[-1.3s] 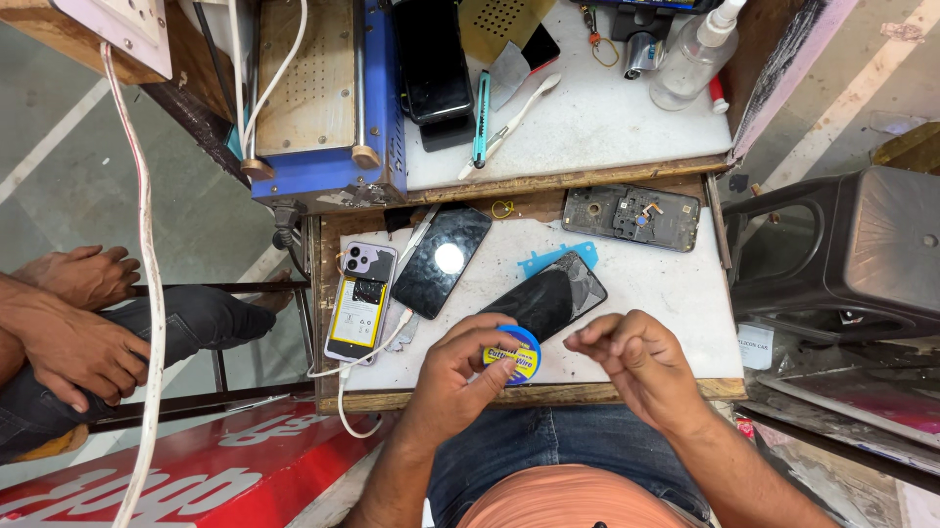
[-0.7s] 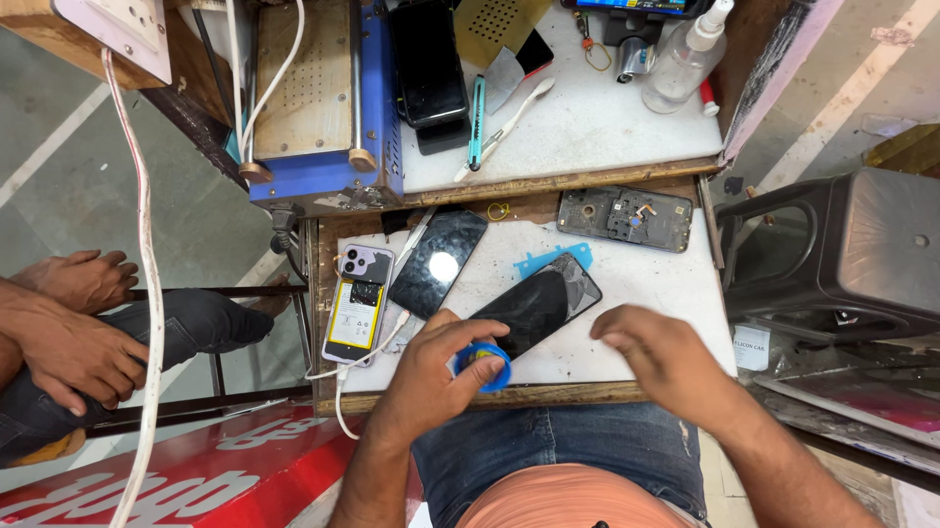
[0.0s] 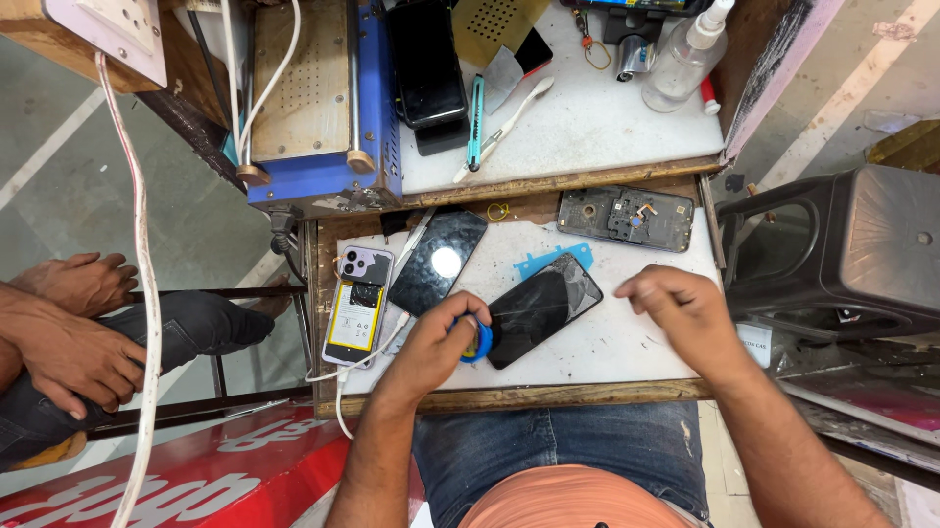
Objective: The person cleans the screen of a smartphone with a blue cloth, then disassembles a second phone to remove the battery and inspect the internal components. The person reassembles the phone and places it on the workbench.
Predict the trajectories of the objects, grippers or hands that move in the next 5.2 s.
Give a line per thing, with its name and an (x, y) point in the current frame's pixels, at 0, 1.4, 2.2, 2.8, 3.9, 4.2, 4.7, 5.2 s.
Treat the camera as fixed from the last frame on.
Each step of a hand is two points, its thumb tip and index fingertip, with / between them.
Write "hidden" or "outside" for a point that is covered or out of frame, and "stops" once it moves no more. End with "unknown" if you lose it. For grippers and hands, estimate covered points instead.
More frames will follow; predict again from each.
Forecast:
left hand: (477, 322)/(488, 324) (513, 272)/(522, 260) (510, 272)/(514, 270) (512, 270)/(519, 272) (502, 275)/(508, 277) (505, 270)/(514, 271) (496, 271)/(507, 275) (490, 275)/(500, 278)
right hand: (641, 292)/(624, 299) (597, 305)/(598, 261) (591, 307)/(597, 266) (589, 310)/(597, 271) (582, 312)/(607, 283) (583, 309)/(624, 297) (580, 307)/(618, 296) (580, 306)/(612, 286)

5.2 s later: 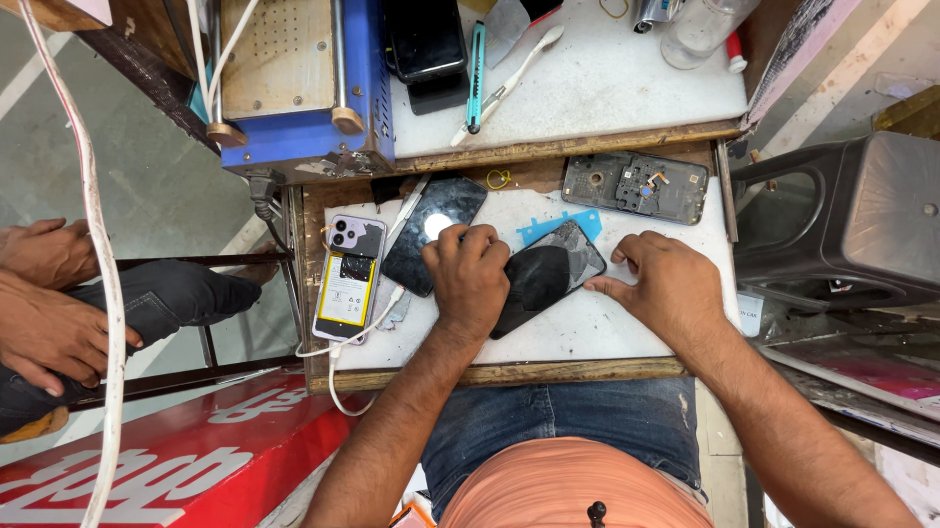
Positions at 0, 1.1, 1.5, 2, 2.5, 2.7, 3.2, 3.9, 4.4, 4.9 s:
blue cutting wire spool with yellow label: hidden hidden hidden hidden (467, 260) (467, 260) (484, 231) (501, 215) (501, 222) (507, 238)
black phone with cracked screen: (545, 276) (542, 275) (539, 272) (545, 275) (566, 275) (572, 274) (571, 273) (560, 282) stops
left hand: (492, 252)/(503, 255) (492, 249)/(508, 249) (482, 256)/(491, 257) (512, 261)/(513, 238) (568, 319)/(551, 250) (575, 314)/(557, 245) (577, 313)/(552, 247) (539, 334)/(526, 268) (535, 331)/(511, 272) (535, 329)/(510, 273)
right hand: (589, 287)/(624, 266) (580, 290)/(631, 288) (574, 290)/(612, 272) (598, 283)/(621, 284) (619, 297)/(630, 293) (620, 306)/(636, 305) (639, 351)/(658, 363) (635, 338)/(646, 337) (625, 384)/(639, 394) (608, 435)/(621, 448)

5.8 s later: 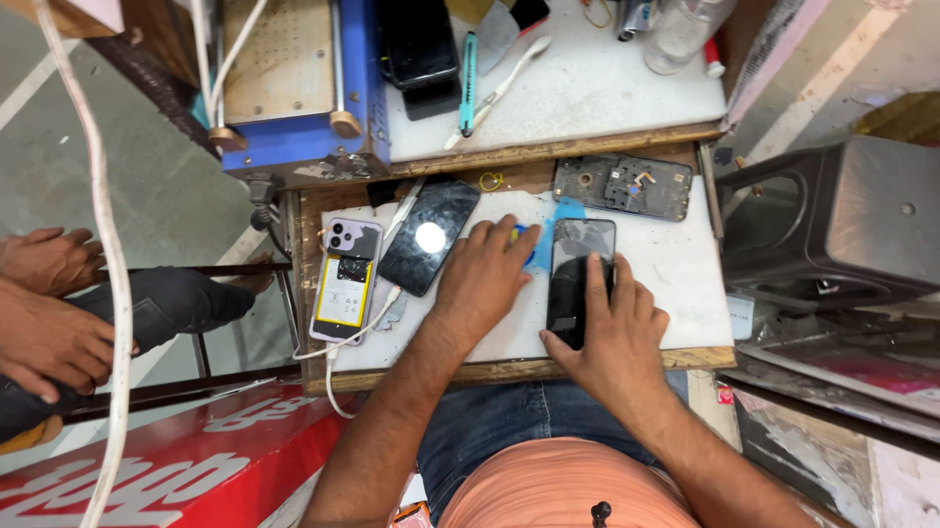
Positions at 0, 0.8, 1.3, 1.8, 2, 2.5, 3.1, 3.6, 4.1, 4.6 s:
blue cutting wire spool with yellow label: (523, 242) (482, 265) (483, 300) (489, 301) hidden hidden hidden (536, 300) stops
black phone with cracked screen: (580, 279) (577, 272) (588, 281) (588, 281) (588, 281) (603, 285) stops
blue plastic film: (555, 230) (538, 208) stops
left hand: (528, 280)/(533, 226) (492, 290)/(498, 257) (499, 324)/(492, 280) (497, 335)/(496, 289) (529, 314)/(537, 261) (553, 296)/(594, 225) stops
right hand: (549, 341)/(596, 257) (589, 344)/(600, 255) (650, 271)/(652, 280) (791, 208)/(773, 208) (754, 190)/(741, 194) (692, 199)/(691, 242) (617, 240)/(639, 231) (653, 246)/(677, 246) (697, 268)/(720, 271) (730, 313)/(755, 323)

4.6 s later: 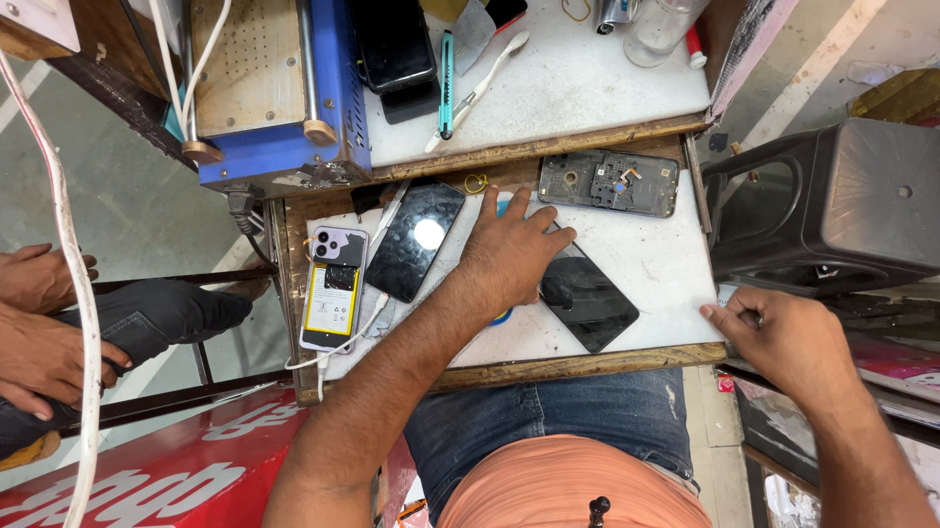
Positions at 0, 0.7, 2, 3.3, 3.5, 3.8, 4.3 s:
blue cutting wire spool with yellow label: (501, 315) hidden (468, 322) (414, 417) (448, 450) (429, 503) (433, 341)
black phone with cracked screen: (582, 292) (570, 284) (545, 278) (548, 285) (547, 285) (548, 281) (565, 294)
left hand: (530, 301)/(569, 234) (525, 301)/(543, 233) (480, 329)/(470, 296) (426, 419)/(422, 381) (456, 453)/(459, 420) (433, 509)/(440, 483) (450, 350)/(442, 320)
right hand: (707, 314)/(733, 323) (787, 300)/(766, 304) (542, 323)/(566, 247) (546, 332)/(569, 257) (547, 333)/(570, 258) (546, 329)/(570, 258) (634, 279)/(638, 277)

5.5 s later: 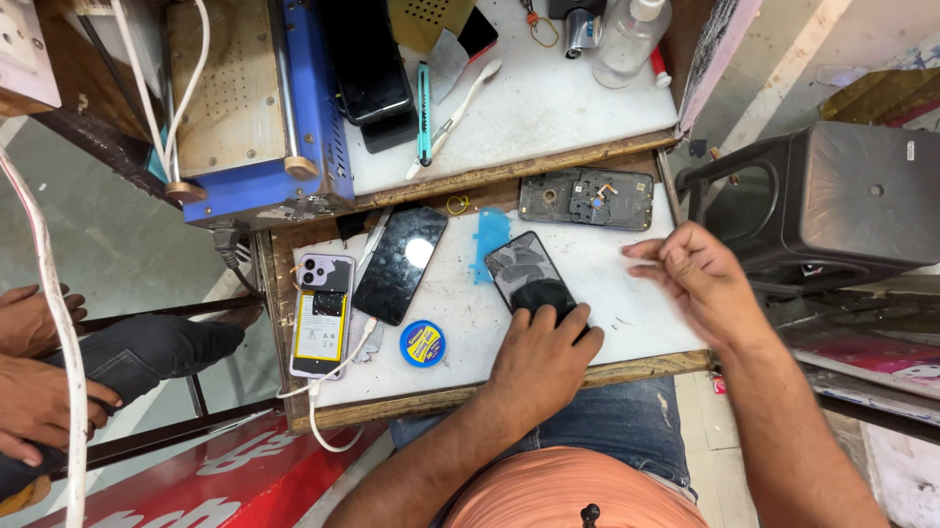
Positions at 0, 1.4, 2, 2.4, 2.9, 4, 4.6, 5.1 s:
blue cutting wire spool with yellow label: (423, 343) (423, 343) (433, 351) (419, 347) (431, 354) hidden (429, 339) (474, 423)
black phone with cracked screen: (533, 286) (529, 299) (531, 296) (532, 300) (537, 302) (549, 301) (535, 293) (545, 307)
left hand: (576, 357)/(591, 336) (551, 389)/(545, 348) (451, 348)/(437, 328) (423, 348)/(400, 323) (457, 273)/(447, 253) (500, 266)/(503, 253) (443, 341)/(412, 318) (467, 432)/(473, 408)
right hand: (671, 252)/(666, 258) (685, 268)/(687, 240) (533, 360)/(534, 289) (559, 354)/(537, 284) (556, 353)/(549, 280) (560, 346)/(555, 272) (550, 335)/(547, 286) (484, 449)/(467, 423)

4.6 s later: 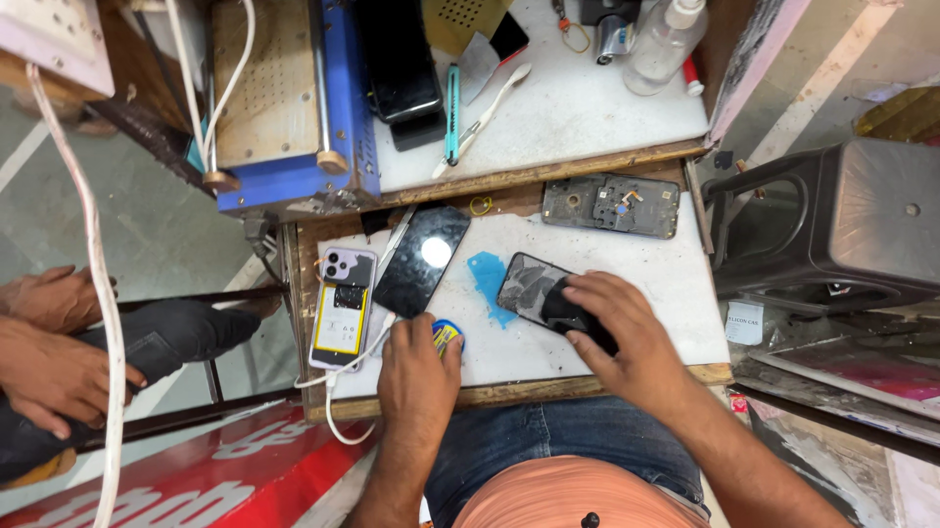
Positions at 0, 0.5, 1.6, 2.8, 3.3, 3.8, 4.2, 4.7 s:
blue cutting wire spool with yellow label: (445, 339) (488, 425) (676, 357) (545, 375) (452, 366) (454, 376) (469, 373) (475, 374)
left hand: (459, 341)/(430, 316) (481, 433)/(489, 410) (524, 345)/(529, 311) (539, 371)/(543, 345) (454, 353)/(464, 348) (474, 364)/(467, 324) (484, 368)/(475, 327) (490, 370)/(479, 329)
right hand: (568, 341)/(568, 291) (497, 451)/(481, 424) (601, 287)/(590, 322) outside/(930, 365) (600, 353)/(615, 356) (525, 261)/(518, 258) (491, 261)/(483, 253) (484, 265)/(477, 258)

